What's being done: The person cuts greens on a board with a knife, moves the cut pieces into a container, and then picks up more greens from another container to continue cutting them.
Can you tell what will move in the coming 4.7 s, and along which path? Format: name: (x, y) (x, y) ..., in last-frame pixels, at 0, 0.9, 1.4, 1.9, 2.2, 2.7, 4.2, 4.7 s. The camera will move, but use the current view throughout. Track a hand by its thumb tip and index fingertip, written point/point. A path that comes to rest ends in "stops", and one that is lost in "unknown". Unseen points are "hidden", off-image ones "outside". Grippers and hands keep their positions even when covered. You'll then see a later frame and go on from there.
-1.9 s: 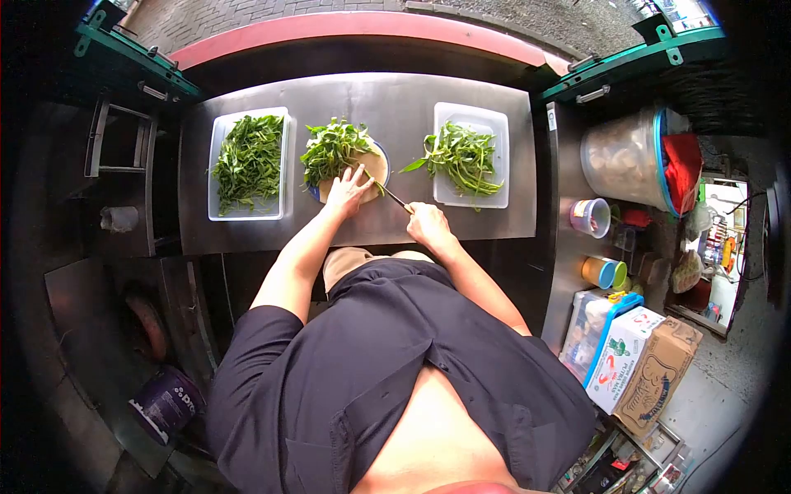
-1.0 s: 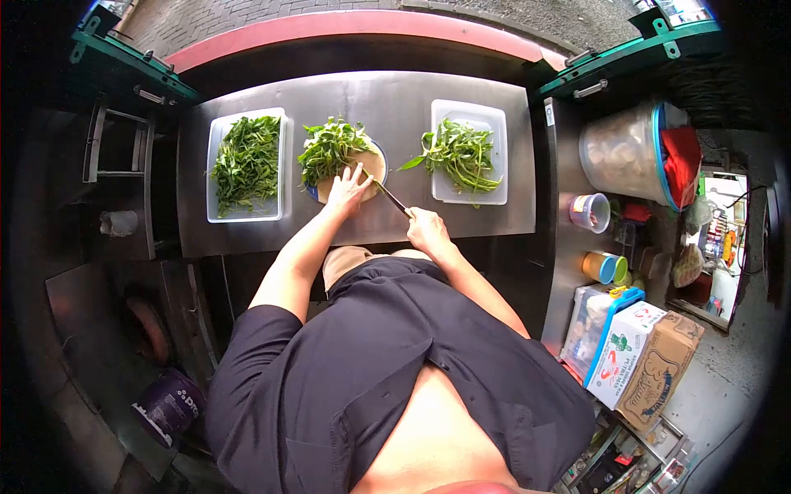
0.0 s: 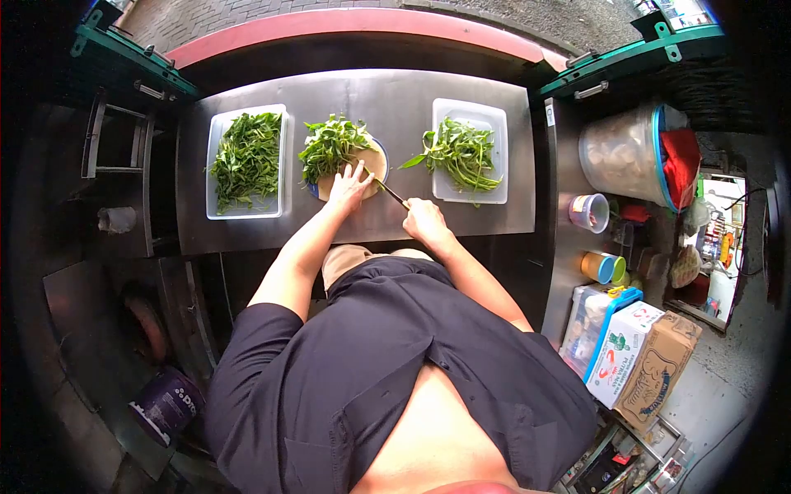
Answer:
kitchen knife with wooden handle: (394, 196) (403, 204) (405, 210) (421, 218) (411, 208) (384, 201) (395, 199) (381, 204)
left hand: (354, 200)/(372, 175) (353, 201)/(372, 175) (353, 202)/(373, 176) (359, 190)/(369, 177) (364, 189)/(362, 185) (362, 191)/(360, 180) (351, 217)/(358, 188) (353, 213)/(355, 186)
right hand: (410, 211)/(409, 210) (423, 221)/(419, 215) (422, 229)/(417, 221) (435, 238)/(432, 228) (424, 230)/(422, 218) (397, 218)/(395, 208) (410, 215)/(405, 204) (397, 223)/(392, 211)

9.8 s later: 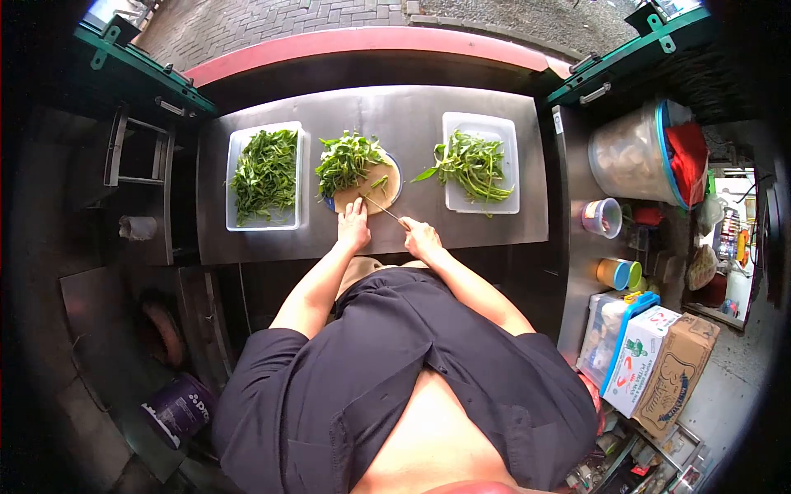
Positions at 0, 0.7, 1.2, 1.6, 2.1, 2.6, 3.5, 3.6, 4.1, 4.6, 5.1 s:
kitchen knife with wooden handle: (391, 215) (427, 202) (418, 182) (423, 190) stops
long leafy green stalk: hidden hidden hidden hidden hidden hidden (481, 184) (481, 185) (490, 179) (439, 166) (370, 190)
left hand: (364, 229)/(363, 203) (351, 221)/(346, 192) (356, 224)/(357, 202) (359, 222)/(360, 203) (357, 194)/(361, 187) (362, 191)/(363, 178) (405, 199)/(408, 193) (414, 200)/(417, 194) (451, 194)/(454, 190) (437, 172)/(434, 166) (371, 196)/(369, 196)
right hand: (407, 233)/(403, 221) (435, 232)/(439, 215) (401, 205)/(409, 181) (384, 196)/(385, 177) (365, 186)/(373, 178) (378, 181)/(379, 175) (488, 197)/(495, 196) (485, 197)/(494, 196) (486, 188)/(485, 187) (435, 195)/(435, 192) (428, 223)/(439, 203)

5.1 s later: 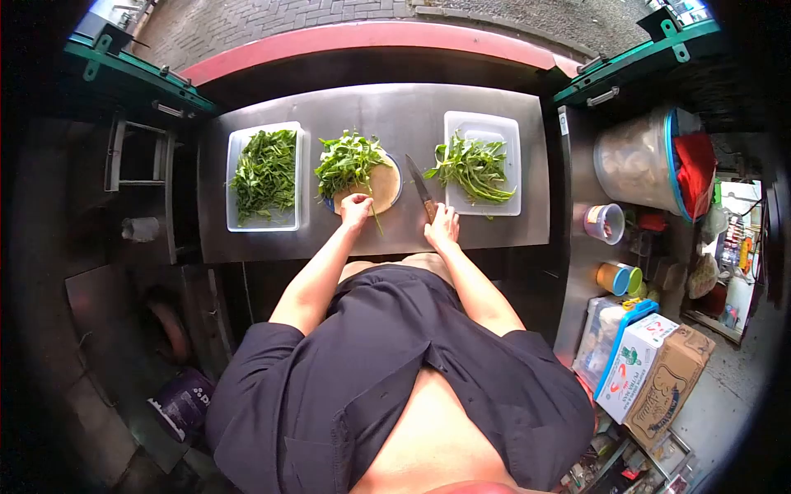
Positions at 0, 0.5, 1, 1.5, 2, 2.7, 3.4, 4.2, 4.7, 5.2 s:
kitchen knife with wooden handle: (425, 195) (429, 208) (393, 229) (390, 228) (388, 229) (393, 231) (394, 221) (389, 225) stops
right hand: (428, 225)/(439, 206) (432, 228)/(437, 224) (401, 251)/(405, 243) (402, 248)/(405, 240) (402, 251)/(404, 243) (405, 250)/(407, 243) (403, 242)/(405, 232) (397, 245)/(400, 235) (395, 243)/(399, 238) (392, 246)/(398, 245)

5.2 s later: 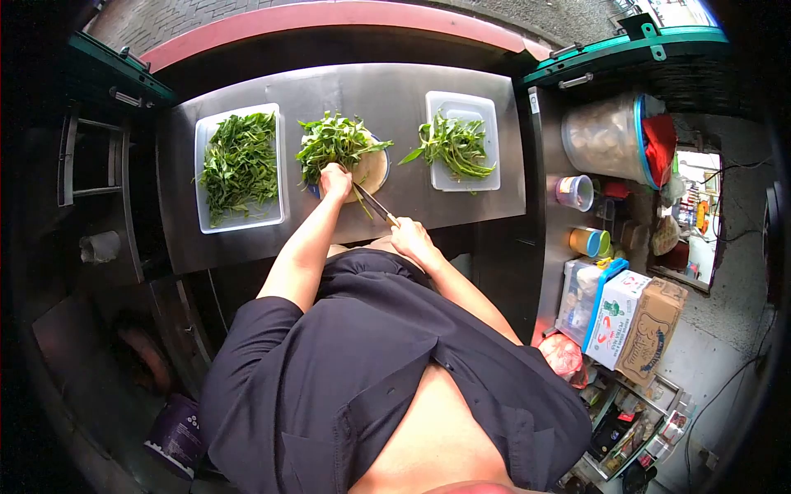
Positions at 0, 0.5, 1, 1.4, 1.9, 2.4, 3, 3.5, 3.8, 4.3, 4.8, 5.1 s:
kitchen knife with wooden handle: (379, 210) (387, 212) (378, 211) (388, 212) (390, 205) (397, 202) (388, 212) (396, 193) (384, 213) (383, 211) (387, 205) (388, 207)
long leafy green stalk: (352, 184) (352, 184) (353, 186) (353, 186) (353, 189) (355, 191) (351, 196) stops
left hand: (349, 174)/(346, 173) (349, 174)/(345, 173) (349, 175)/(345, 173) (349, 174)/(344, 172) (349, 175)/(346, 176) (356, 176)/(346, 177) (352, 180)/(345, 179) (354, 187)/(351, 186) stops
right hand: (394, 229)/(397, 227) (399, 231)/(402, 230) (389, 230)/(394, 229) (400, 233)/(404, 232) (403, 225)/(406, 223) (411, 224)/(413, 219) (404, 231)/(406, 226) (410, 214)/(411, 206) (399, 230)/(401, 226) stops

